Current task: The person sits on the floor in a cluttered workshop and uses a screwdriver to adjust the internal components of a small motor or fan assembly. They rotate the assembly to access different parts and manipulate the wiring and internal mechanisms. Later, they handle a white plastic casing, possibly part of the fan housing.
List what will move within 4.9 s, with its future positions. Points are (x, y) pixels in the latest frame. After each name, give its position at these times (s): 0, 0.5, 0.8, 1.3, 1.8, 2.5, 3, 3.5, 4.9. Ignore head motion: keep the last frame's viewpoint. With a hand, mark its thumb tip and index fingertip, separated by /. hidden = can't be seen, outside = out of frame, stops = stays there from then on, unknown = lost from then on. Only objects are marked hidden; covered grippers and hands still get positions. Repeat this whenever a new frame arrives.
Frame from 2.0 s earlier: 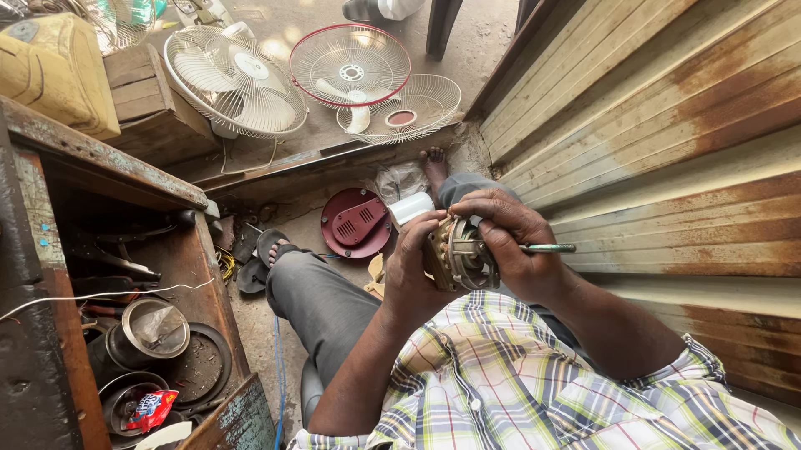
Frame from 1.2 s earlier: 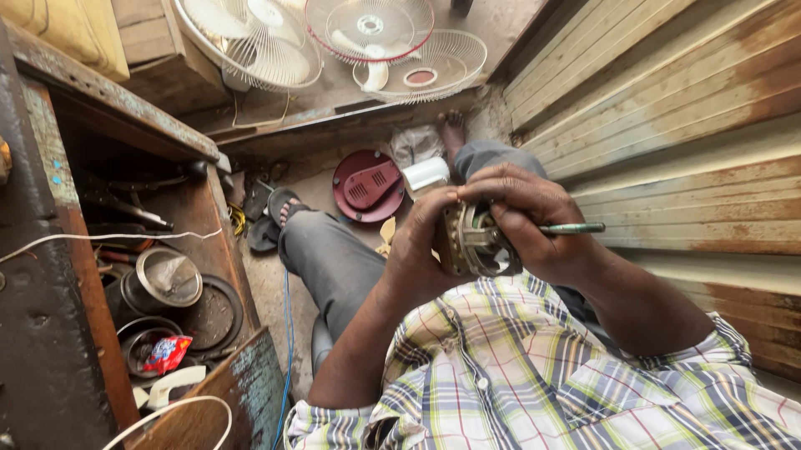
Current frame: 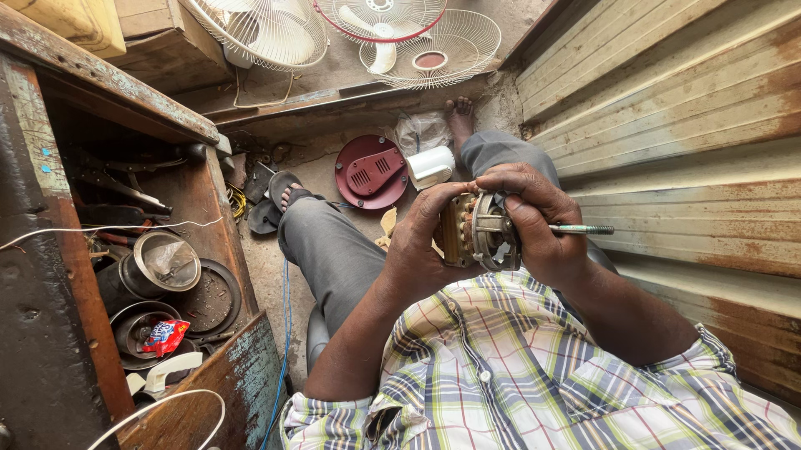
square motor stator with copper windings: (457, 230) (467, 233) (482, 214) (439, 210) (446, 224) (441, 227) (446, 217) stops
green rotor with shaft and metal end housing: (494, 230) (504, 234) (520, 222) (626, 220) (595, 276) (508, 286) (485, 272) (483, 271) (506, 261)
left hand: (492, 269)/(465, 186) (499, 275)/(470, 186) (463, 227)/(473, 170) (394, 191)/(446, 179) (399, 231)/(446, 194) (428, 268)/(449, 226) (428, 241)/(450, 204) (425, 228)/(448, 193) (435, 229)/(446, 205)
right hand: (512, 202)/(483, 186) (523, 206)/(495, 188) (542, 193)/(515, 175) (649, 188)/(618, 158) (637, 264)/(599, 237) (510, 272)/(492, 249) (483, 263)/(447, 231) (479, 261)/(457, 236) (505, 248)/(490, 218)

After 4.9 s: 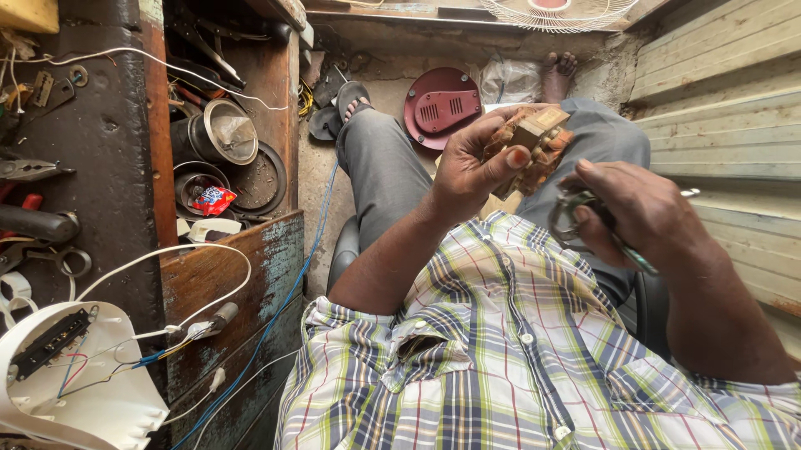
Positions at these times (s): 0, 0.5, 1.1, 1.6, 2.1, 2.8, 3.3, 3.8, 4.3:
square motor stator with copper windings: (532, 146) (522, 143) (521, 143) (508, 129) (537, 151) (558, 165) (559, 179) (571, 185) (582, 185)
green rotor with shaft and metal end housing: (577, 216) (566, 221) (555, 220) (705, 207) (642, 173) (614, 173) (613, 196) (615, 212) (618, 222)
left hand: (519, 156)/(535, 138) (492, 133)/(518, 134) (491, 131)/(514, 137) (461, 108)/(519, 101) (508, 133)/(533, 139) (553, 160)/(548, 126) (561, 195)/(562, 140) (582, 213)/(576, 146) (575, 200)/(588, 142)
right hand: (579, 203)/(582, 165) (568, 213)/(564, 167) (556, 217)/(541, 167) (759, 172)/(734, 145) (687, 136)/(711, 99) (655, 141)/(670, 107) (660, 172)/(647, 145) (671, 194)/(651, 164) (677, 202)/(664, 175)

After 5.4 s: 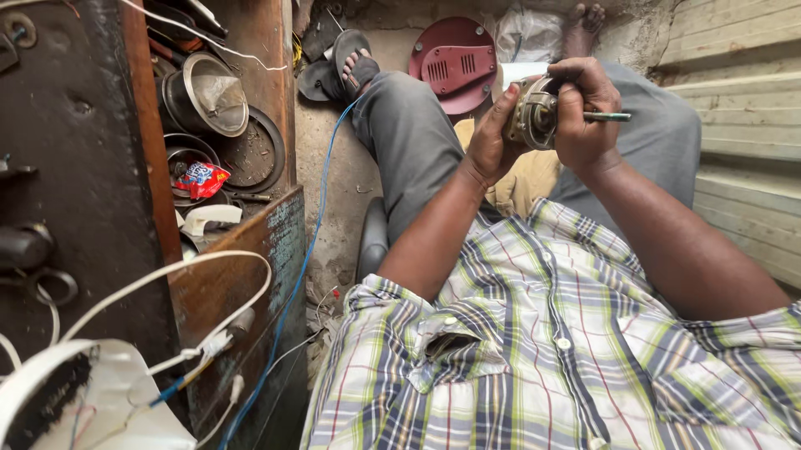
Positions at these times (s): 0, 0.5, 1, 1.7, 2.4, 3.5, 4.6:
square motor stator with copper windings: (519, 114) (549, 116) (540, 97) stops
green rotor with shaft and metal end housing: (542, 114) (570, 114) (568, 95) (561, 99) (563, 101) (558, 95) (567, 99)
left hand: (510, 86)/(542, 76) (539, 92)/(569, 86) (525, 74)/(559, 69) (523, 73)/(546, 65) (524, 72)/(561, 73) (515, 69)/(557, 71) (522, 70)/(565, 66)
right hand: (570, 85)/(557, 72) (601, 95)/(592, 81) (613, 107)/(652, 54) (573, 115)/(581, 71) (595, 130)/(592, 75) (594, 214)/(595, 163) (696, 121)/(681, 93)

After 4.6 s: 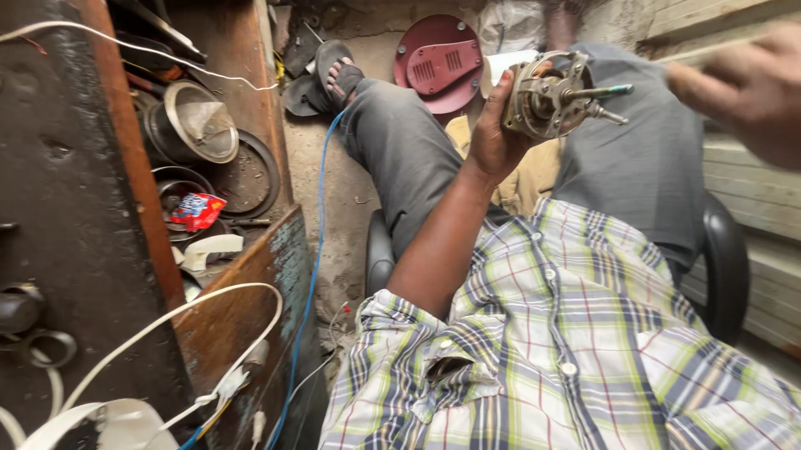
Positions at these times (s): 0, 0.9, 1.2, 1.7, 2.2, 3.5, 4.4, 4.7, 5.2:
square motor stator with copper windings: (523, 100) (521, 97) (523, 101) (526, 101) (538, 103) (513, 101) (513, 110) (519, 109) (510, 109)
green rotor with shaft and metal end housing: (554, 96) (553, 89) (554, 99) (549, 98) (556, 102) (539, 101) (538, 108) (541, 109) (532, 109)
left hand: (505, 74)/(548, 65) (498, 74)/(541, 64) (504, 75)/(544, 69) (499, 75)/(546, 67) (512, 76)/(551, 76) (498, 88)/(536, 78) (505, 87)/(540, 81) (506, 89)/(542, 84) (497, 87)/(534, 83)
right hand: (691, 101)/(671, 76) (656, 163)/(628, 128) (640, 136)/(629, 86) (552, 161)/(565, 55) (549, 159)/(547, 52) (539, 120)/(571, 49) (564, 70)/(551, 61) stops

